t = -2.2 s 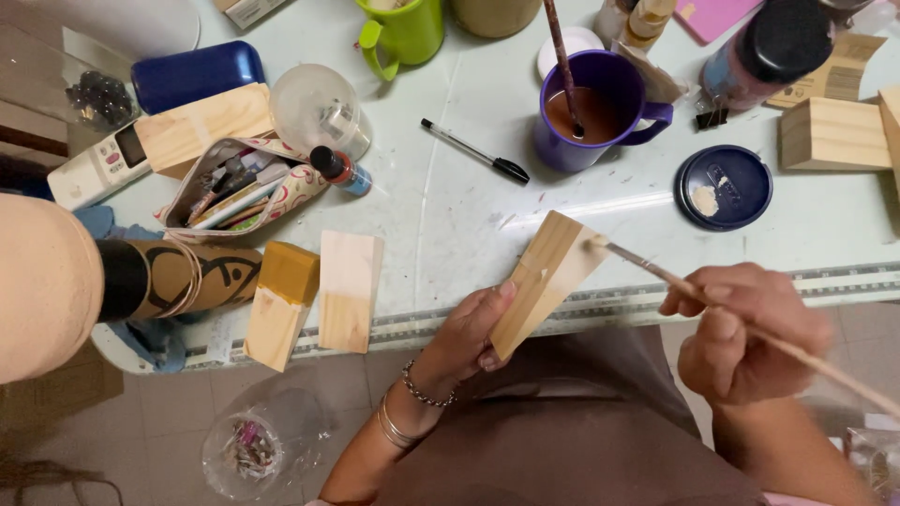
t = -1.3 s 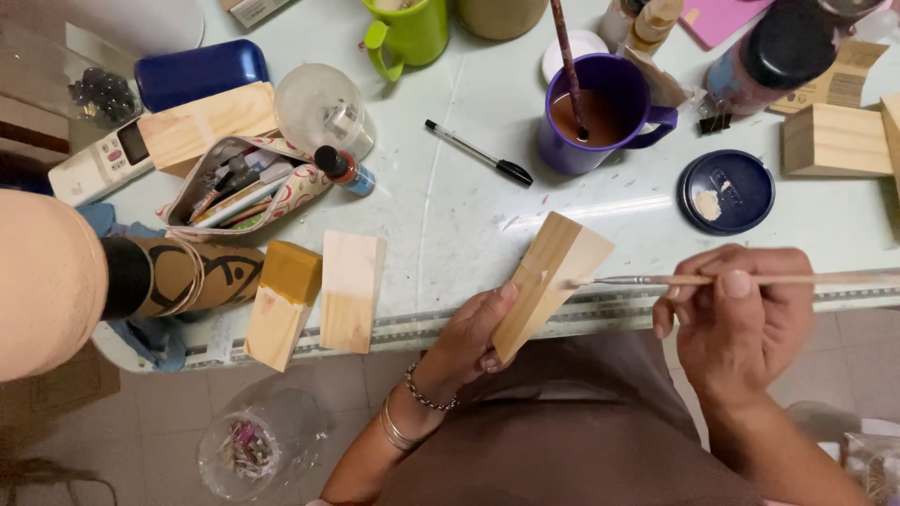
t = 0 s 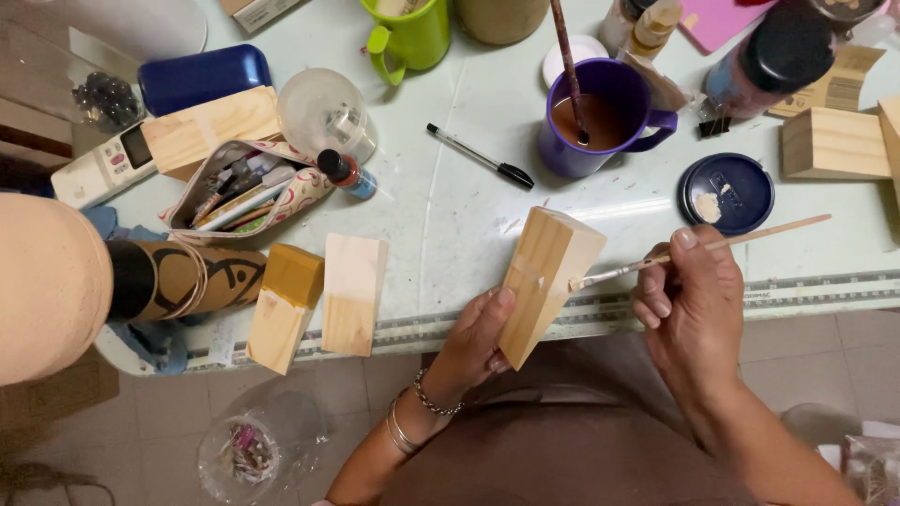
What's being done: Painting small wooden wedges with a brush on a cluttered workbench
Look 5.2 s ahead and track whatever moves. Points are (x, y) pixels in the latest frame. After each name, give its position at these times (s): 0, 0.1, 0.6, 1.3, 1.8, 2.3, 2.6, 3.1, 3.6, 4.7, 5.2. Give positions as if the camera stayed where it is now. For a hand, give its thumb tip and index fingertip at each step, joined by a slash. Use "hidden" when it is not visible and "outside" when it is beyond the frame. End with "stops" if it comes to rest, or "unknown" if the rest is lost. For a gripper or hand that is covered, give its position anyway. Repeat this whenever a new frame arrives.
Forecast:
long light-handled paintbrush: (700, 249) (720, 253) (764, 291) (766, 308) (764, 322) (766, 326) (739, 345) (742, 348) (740, 353) (742, 335) (739, 346)
right hand: (679, 233)/(685, 266) (693, 238)/(703, 270) (766, 291)/(743, 279) (729, 291)/(725, 284) (721, 301)/(695, 301) (726, 308)/(736, 309) (671, 323)/(654, 336) (677, 323)/(671, 327) (666, 329)/(661, 346) (683, 305)/(660, 324) (691, 323)/(667, 338)

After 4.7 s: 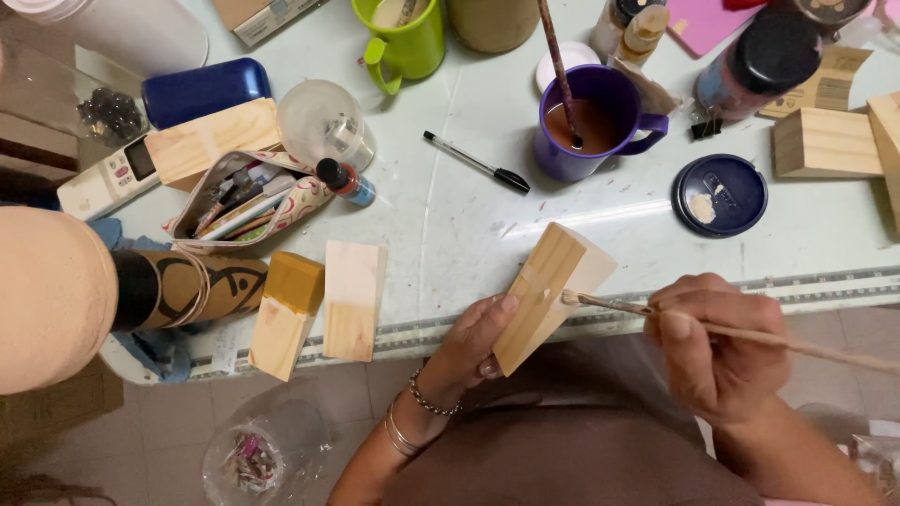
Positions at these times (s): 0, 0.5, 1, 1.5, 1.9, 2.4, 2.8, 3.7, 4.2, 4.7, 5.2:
wooden wedge partly painted cream: (551, 292) (548, 289) (548, 290) (548, 289) (547, 289) (547, 287) (547, 288) (549, 290) (545, 287) (548, 289) (538, 270)
long light-handled paintbrush: (737, 333) (735, 343) (764, 298) (757, 347) (726, 383) (646, 397) (705, 396) (725, 310) (737, 317) (776, 277) (825, 311)
left hand: (516, 302)/(539, 330) (512, 295)/(530, 328) (514, 297)/(535, 327) (512, 297)/(532, 330) (511, 298)/(531, 331) (513, 297)/(538, 322) (512, 297)/(539, 323) (514, 297)/(534, 330) (511, 294)/(527, 329) (512, 295)/(529, 324) (515, 313)/(495, 306)
right hand: (678, 304)/(657, 324) (687, 322)/(664, 338) (722, 276)/(719, 279) (700, 307)/(705, 324) (670, 355)/(671, 351) (609, 368)/(618, 357) (649, 363)/(643, 371) (675, 295)/(654, 303) (682, 293)/(659, 314) (757, 259)/(736, 268) (862, 327)/(824, 314)

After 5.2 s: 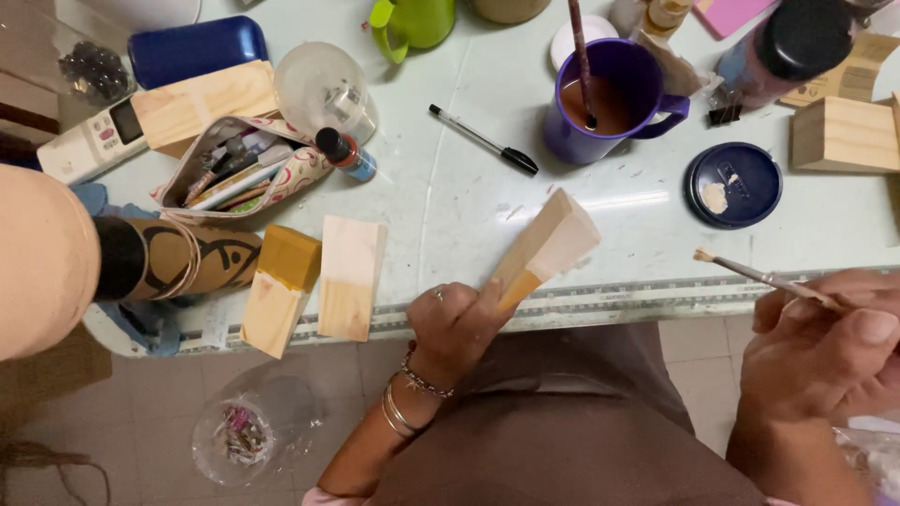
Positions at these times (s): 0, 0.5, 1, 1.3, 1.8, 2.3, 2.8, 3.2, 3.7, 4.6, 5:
wooden wedge partly painted cream: (543, 253) (521, 257) (535, 268) (531, 267) (545, 284) (567, 255) (531, 237) (529, 242) (535, 241) (535, 240) (525, 243)
long light-handled paintbrush: (837, 305) (740, 327) (735, 296) (727, 320) (614, 310) (587, 312) (717, 275) (649, 266) (643, 251) (677, 249) (686, 279)
left hand: (517, 296)/(497, 288) (507, 293)/(513, 289) (533, 317)/(511, 319) (508, 320)/(500, 337) (538, 328)/(530, 314) (561, 285)/(559, 256) (528, 268)/(543, 258) (520, 267)/(528, 268) (509, 254)/(515, 301) (512, 259)/(523, 301) (506, 269)/(506, 303)
right hand: (875, 322)/(834, 307) (712, 312)/(698, 303) (683, 281)/(680, 277) (700, 325)/(688, 294) (570, 328)/(578, 339) (584, 299)/(582, 325) (681, 306)/(668, 295) (646, 273)/(655, 257) (639, 250)/(642, 238) (672, 248)/(670, 237) (699, 275)/(691, 261)

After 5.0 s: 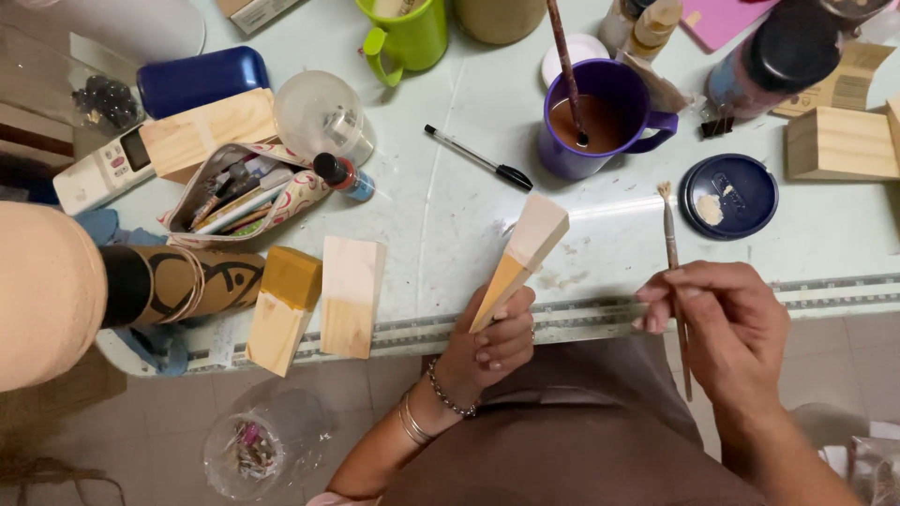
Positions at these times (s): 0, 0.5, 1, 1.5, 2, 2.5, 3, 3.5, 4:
wooden wedge partly painted cream: (519, 259) (537, 272) (540, 283) (554, 295) (556, 298) (556, 297) (556, 297) (564, 302) (550, 293)
long light-handled paintbrush: (678, 292) (738, 318) (763, 309) (789, 326) (794, 330) (773, 363) (769, 369) (772, 363) (884, 215)
left hand: (501, 285)/(501, 318) (509, 288)/(514, 328) (514, 298)/(532, 334) (533, 319)/(549, 336) (534, 331)/(547, 330) (535, 320)/(555, 328) (534, 320)/(551, 337) (540, 325)/(557, 341) (531, 307)/(549, 326)
right hand: (691, 289)/(683, 274) (700, 315)/(700, 296) (740, 305)/(735, 280) (755, 323)/(735, 315) (751, 314)/(737, 306) (713, 341)/(692, 351) (704, 346)/(683, 352) (700, 338)/(682, 351) (843, 198)/(835, 207)

